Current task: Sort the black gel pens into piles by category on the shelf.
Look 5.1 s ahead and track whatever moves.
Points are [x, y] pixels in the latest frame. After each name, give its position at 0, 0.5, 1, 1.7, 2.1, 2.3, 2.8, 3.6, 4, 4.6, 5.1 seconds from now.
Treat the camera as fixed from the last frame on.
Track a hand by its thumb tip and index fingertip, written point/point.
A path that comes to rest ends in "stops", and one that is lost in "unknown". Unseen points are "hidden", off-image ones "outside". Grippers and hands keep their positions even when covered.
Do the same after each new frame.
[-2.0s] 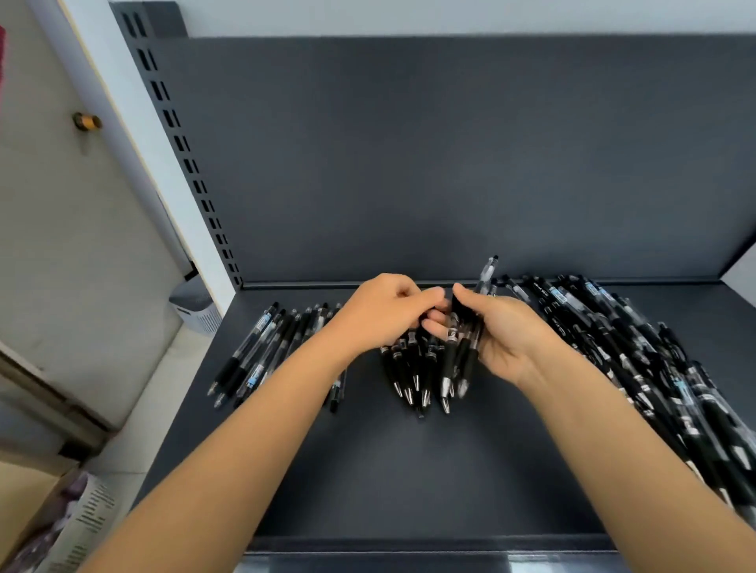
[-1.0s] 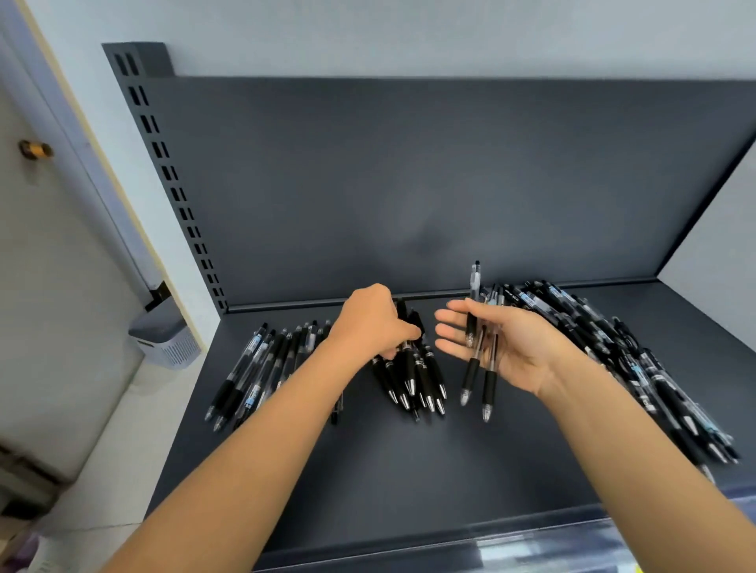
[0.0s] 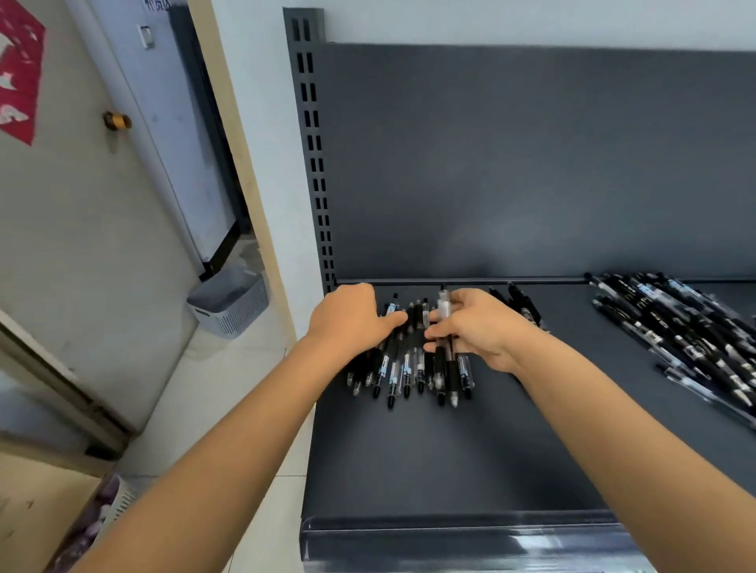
handful of mixed gel pens: hidden hidden hidden hidden hidden outside outside outside [723, 347] [518, 341] [506, 341]
clear-barrel gel pen: hidden hidden hidden hidden hidden hidden hidden outside [670, 366] [408, 349] [408, 354]
pair of black gel pens: hidden hidden hidden hidden hidden hidden hidden hidden [700, 343] [503, 334] [489, 334]
clear-barrel gel pen: hidden hidden hidden hidden hidden hidden hidden outside [725, 367] [526, 354] [513, 353]
left hand: [405, 310]/[365, 317] [416, 323]/[372, 308] [422, 311]/[381, 294] outside outside/[755, 381] outside outside outside [717, 310]/[682, 331] [406, 315]/[408, 325] [436, 292]/[409, 304]
right hand: [427, 334]/[434, 305] [436, 331]/[456, 320] [458, 317]/[457, 306] outside outside outside outside outside [704, 327]/[681, 327] [492, 332]/[488, 328] [482, 331]/[475, 325]

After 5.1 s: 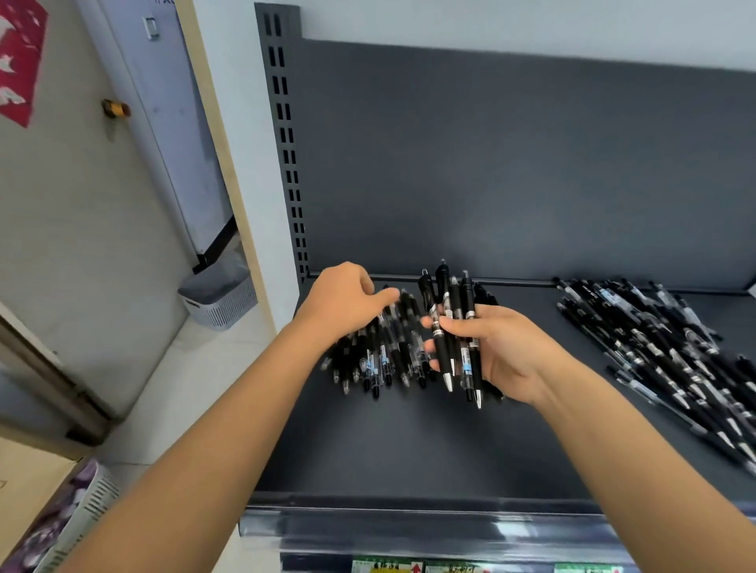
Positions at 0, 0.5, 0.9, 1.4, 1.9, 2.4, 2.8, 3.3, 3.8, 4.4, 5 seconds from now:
handful of mixed gel pens: [457, 334] [483, 335] [479, 336] [552, 324] [546, 350] [545, 352] [559, 351] [539, 354] hidden hidden hidden
pair of black gel pens: [443, 327] [466, 327] [460, 328] [487, 313] [496, 336] [501, 352] hidden hidden hidden hidden hidden
clear-barrel gel pen: [463, 346] [490, 345] [485, 346] [547, 336] [540, 349] [532, 353] [533, 359] [525, 306] hidden hidden hidden
left hand: [398, 285]/[373, 297] [378, 295]/[356, 308] [399, 294]/[365, 307] [501, 285]/[476, 301] [526, 311]/[476, 297] [531, 307]/[486, 287] [551, 335]/[538, 334] [527, 300]/[508, 307] [403, 311]/[369, 318] [661, 336]/[614, 296] [740, 367]/[734, 369]
right hand: [435, 324]/[429, 318] [461, 323]/[453, 316] [453, 326]/[450, 321] [514, 305]/[501, 302] [531, 333]/[526, 325] [534, 347]/[538, 326] [541, 345]/[556, 319] [552, 328]/[541, 324] [422, 326]/[422, 299] [657, 328]/[657, 303] outside

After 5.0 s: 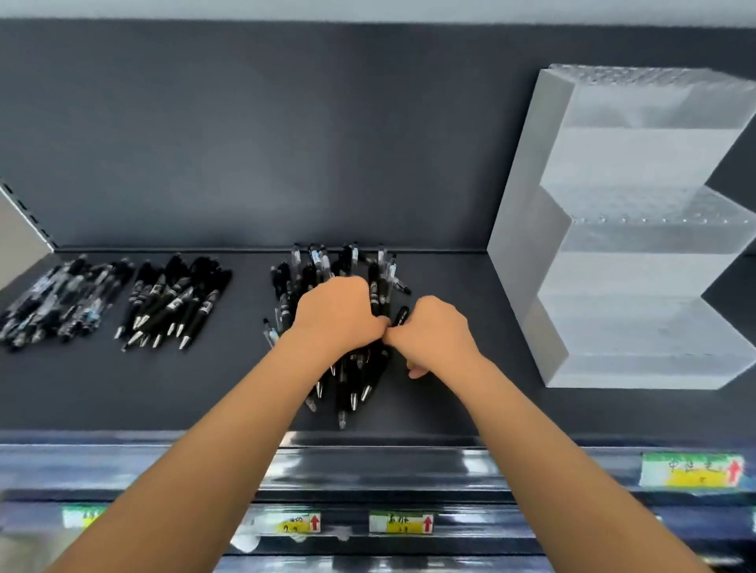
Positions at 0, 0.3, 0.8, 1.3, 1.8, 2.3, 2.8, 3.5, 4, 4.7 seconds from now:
handful of mixed gel pens: [390, 337] [411, 315] [413, 296] [434, 292] [369, 298] [151, 273] [133, 274] [197, 268] [191, 271] [169, 259]
black gel pen: hidden hidden hidden [422, 310] [336, 314] [64, 283] [67, 291] [134, 305] [138, 312] hidden
black gel pen: hidden hidden hidden hidden [370, 308] [141, 282] [128, 283] [191, 282] [182, 283] [152, 278]
left hand: [387, 316]/[357, 316] [400, 305]/[367, 305] [416, 288]/[402, 298] [425, 290]/[422, 282] [343, 302]/[344, 272] [84, 268]/[82, 237] [84, 278]/[102, 258] [160, 263]/[163, 254] [161, 256]/[165, 261] [155, 237]/[143, 252]
right hand: [394, 331]/[406, 341] [411, 286]/[419, 307] [395, 271]/[404, 285] [416, 278]/[406, 290] [340, 291]/[329, 288] [110, 259]/[127, 261] [108, 264]/[118, 267] [173, 267]/[179, 267] [173, 264]/[171, 267] [153, 257]/[146, 257]

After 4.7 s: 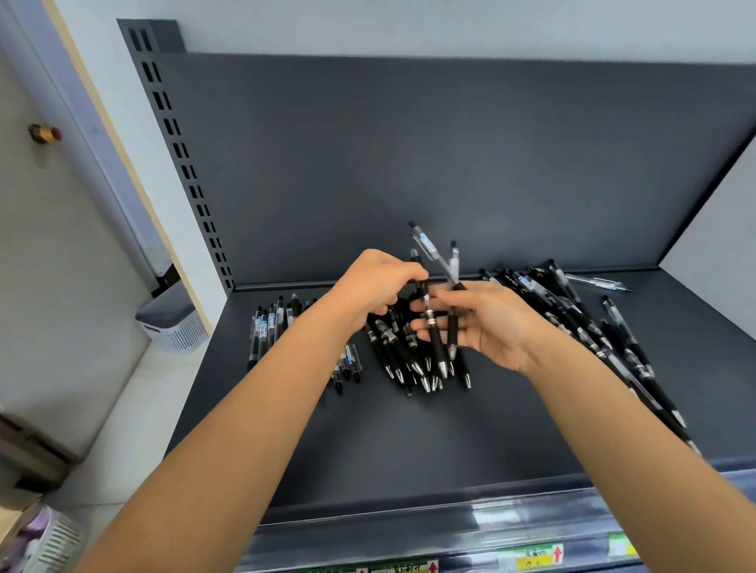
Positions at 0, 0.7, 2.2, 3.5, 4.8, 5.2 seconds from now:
handful of mixed gel pens: [451, 295] [474, 287] [328, 342] hidden hidden hidden
black gel pen: [430, 317] [426, 336] hidden hidden hidden hidden
handful of mixed gel pens: hidden hidden hidden [636, 352] [709, 340] [711, 331]
clear-barrel gel pen: hidden hidden hidden [622, 404] [652, 354] [686, 314]
left hand: [423, 273]/[409, 290] [416, 274]/[408, 280] [304, 301]/[284, 309] [611, 307]/[579, 296] [669, 323]/[658, 342] [647, 251]/[604, 278]
right hand: [432, 295]/[417, 294] [463, 275]/[451, 284] [317, 333]/[335, 308] [630, 336]/[641, 346] [680, 284]/[678, 320] [680, 276]/[672, 305]

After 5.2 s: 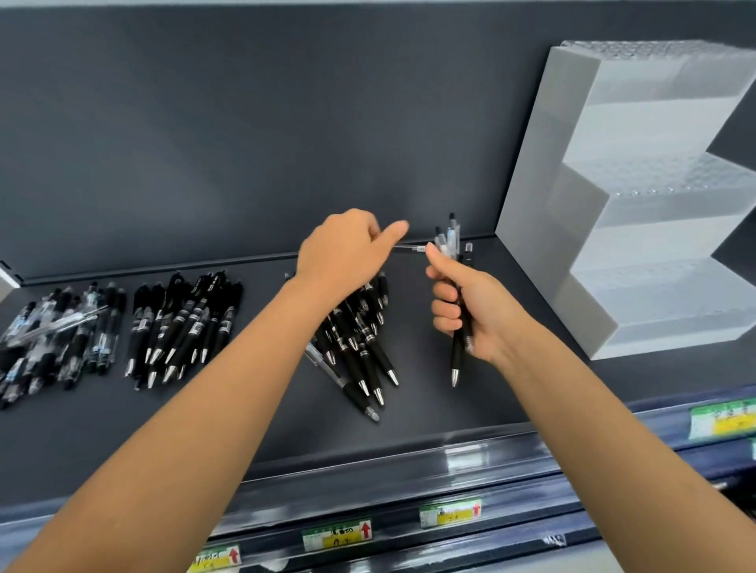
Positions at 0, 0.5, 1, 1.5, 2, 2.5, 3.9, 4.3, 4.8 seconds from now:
handful of mixed gel pens: [457, 301] [445, 309] [431, 309] [373, 292] [103, 326] [43, 363] [93, 347] [87, 339] [95, 346]
clear-barrel gel pen: [446, 284] [434, 304] [418, 307] hidden hidden hidden hidden hidden hidden
clear-barrel gel pen: hidden hidden hidden [347, 269] [70, 291] outside [7, 355] hidden hidden
left hand: [405, 219]/[376, 251] [337, 280]/[329, 277] [349, 269]/[345, 273] [369, 245]/[343, 265] [76, 281]/[61, 302] outside [28, 315]/outside [15, 305]/outside [55, 319]/[92, 300]
right hand: [425, 244]/[425, 275] [414, 276]/[412, 282] [401, 277]/[396, 285] [358, 237]/[328, 261] [77, 263]/[51, 287] [10, 326]/outside [57, 329]/[63, 330] [50, 322]/[50, 329] [46, 317]/[47, 323]

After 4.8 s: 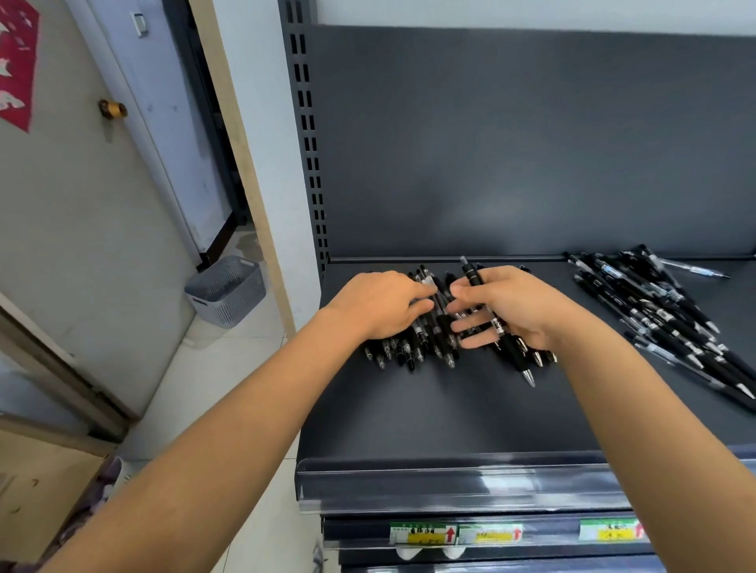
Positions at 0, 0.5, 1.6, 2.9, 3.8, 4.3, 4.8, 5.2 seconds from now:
handful of mixed gel pens: [497, 323] [553, 320] hidden hidden hidden hidden hidden hidden
handful of mixed gel pens: hidden hidden hidden [690, 285] [698, 300] [730, 310] [741, 298] [656, 299]
clear-barrel gel pen: hidden hidden hidden hidden hidden hidden [705, 263] [644, 281]
left hand: [434, 295]/[439, 282] [505, 295]/[493, 282] [576, 276]/[518, 264] [673, 272]/[635, 258] [666, 285]/[648, 280] [655, 280]/[661, 284] [703, 267]/[692, 276] [658, 293]/[634, 306]
right hand: [451, 293]/[449, 298] [537, 299]/[544, 264] [572, 290]/[564, 264] [683, 279]/[700, 289] [682, 296]/[680, 298] [713, 308]/[712, 306] [726, 290]/[719, 282] [635, 286]/[621, 285]

